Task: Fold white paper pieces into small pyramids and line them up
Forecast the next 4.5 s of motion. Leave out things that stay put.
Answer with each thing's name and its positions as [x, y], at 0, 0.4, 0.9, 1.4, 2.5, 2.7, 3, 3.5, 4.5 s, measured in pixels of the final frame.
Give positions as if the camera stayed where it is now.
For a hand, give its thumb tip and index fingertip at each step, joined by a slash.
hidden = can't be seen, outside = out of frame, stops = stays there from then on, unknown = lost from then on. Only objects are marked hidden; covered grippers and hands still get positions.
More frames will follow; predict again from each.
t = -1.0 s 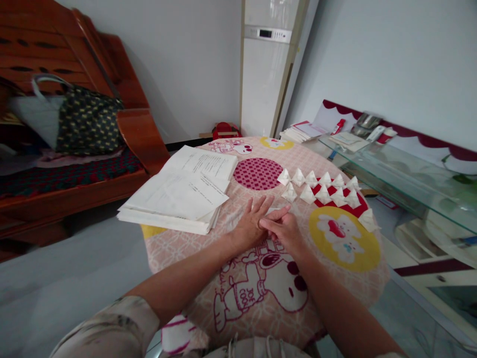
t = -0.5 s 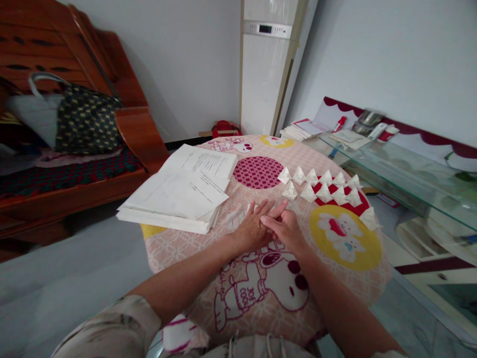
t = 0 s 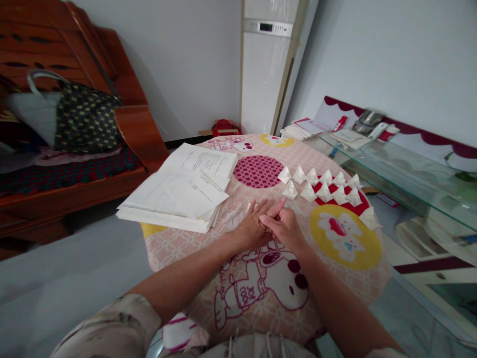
small white paper piece: hidden hidden hidden [269, 218] [266, 214] [265, 227] [268, 232] [265, 229] [269, 218]
left hand: [273, 233]/[281, 202] [272, 231]/[280, 200] [272, 231]/[283, 199] [261, 217]/[263, 201] [253, 196]/[259, 188] [256, 203]/[265, 199] [267, 228]/[272, 224] [262, 230]/[269, 224] [263, 220]/[258, 225]
right hand: [261, 217]/[268, 226] [261, 217]/[269, 225] [260, 216]/[268, 226] [285, 209]/[284, 210] [277, 209]/[278, 214] [272, 215]/[275, 221] [273, 213]/[276, 217] [278, 232]/[273, 218] [284, 232]/[277, 232]

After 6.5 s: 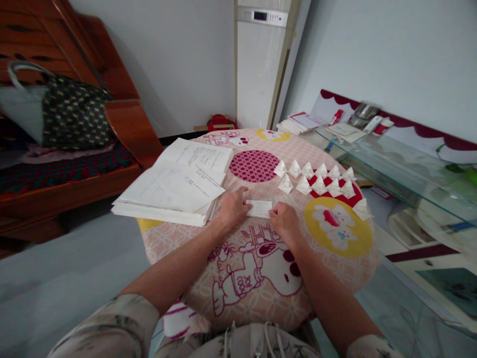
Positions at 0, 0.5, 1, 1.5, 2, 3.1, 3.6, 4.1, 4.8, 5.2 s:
small white paper piece: [259, 209] [259, 208] [260, 209] [260, 205] [260, 205] [258, 207] [266, 209] [266, 214] [266, 215] [259, 221]
left hand: [248, 205]/[247, 190] [248, 204]/[246, 189] [249, 205]/[260, 197] [260, 224]/[267, 221] [260, 224]/[268, 221] [247, 219]/[244, 222] [259, 217]/[260, 217] [258, 206]/[256, 213] [249, 205]/[249, 207] [258, 209]/[254, 214]

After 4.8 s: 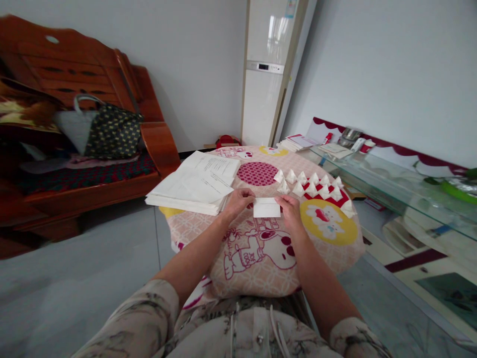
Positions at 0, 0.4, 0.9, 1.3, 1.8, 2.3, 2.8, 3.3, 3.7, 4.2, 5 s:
small white paper piece: [267, 208] [261, 213] [259, 208] [256, 205] [256, 209] [255, 210] [258, 202] [263, 204] stops
left hand: [254, 200]/[254, 202] [261, 204]/[257, 208] [257, 199]/[253, 203] [255, 197]/[252, 202] [257, 200]/[254, 205] [258, 200]/[253, 205] [246, 181]/[256, 196] [257, 207]/[261, 196] [252, 204]/[257, 189] [256, 212]/[265, 213] [248, 219]/[263, 216]
right hand: [276, 198]/[278, 204] [270, 201]/[271, 207] [269, 205]/[269, 208] [272, 202]/[270, 199] [267, 204]/[263, 199] [266, 208]/[261, 198] [267, 204]/[269, 210] [269, 204]/[268, 199] [275, 208]/[274, 199] [277, 211]/[276, 204] [273, 219]/[264, 221]

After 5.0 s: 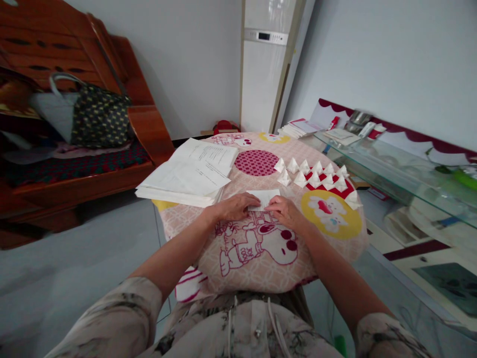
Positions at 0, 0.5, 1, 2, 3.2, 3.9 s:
left hand: [245, 212]/[262, 209] [254, 203]/[256, 206] [260, 197]/[258, 199] stops

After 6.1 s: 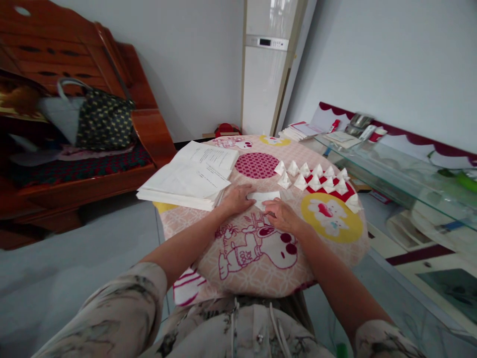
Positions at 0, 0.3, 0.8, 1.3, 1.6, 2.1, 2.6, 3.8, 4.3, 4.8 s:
left hand: [252, 200]/[255, 189] [252, 200]/[255, 189] [252, 201]/[255, 188] [242, 194]/[251, 186] [241, 190]/[249, 186] [246, 194]/[252, 192] [260, 206]/[261, 208] [257, 207]/[264, 211] [259, 207]/[265, 207] [258, 212]/[266, 207]
right hand: [268, 215]/[264, 218] [262, 211]/[258, 212] [266, 210]/[263, 216] [273, 215]/[269, 220] [275, 215]/[271, 217] [271, 211]/[271, 216] [273, 209]/[270, 214] [270, 196]/[269, 200] stops

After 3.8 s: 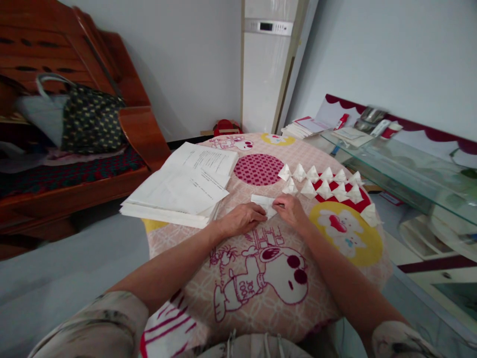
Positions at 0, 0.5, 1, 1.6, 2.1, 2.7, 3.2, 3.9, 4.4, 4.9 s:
right hand: [274, 206]/[273, 210] [274, 204]/[273, 210] [274, 204]/[273, 209] [274, 204]/[273, 209] [273, 203]/[272, 209] [273, 203]/[272, 209] [278, 207]/[275, 211] [280, 210]/[277, 209] [288, 206]/[283, 205] [289, 205]/[285, 206]

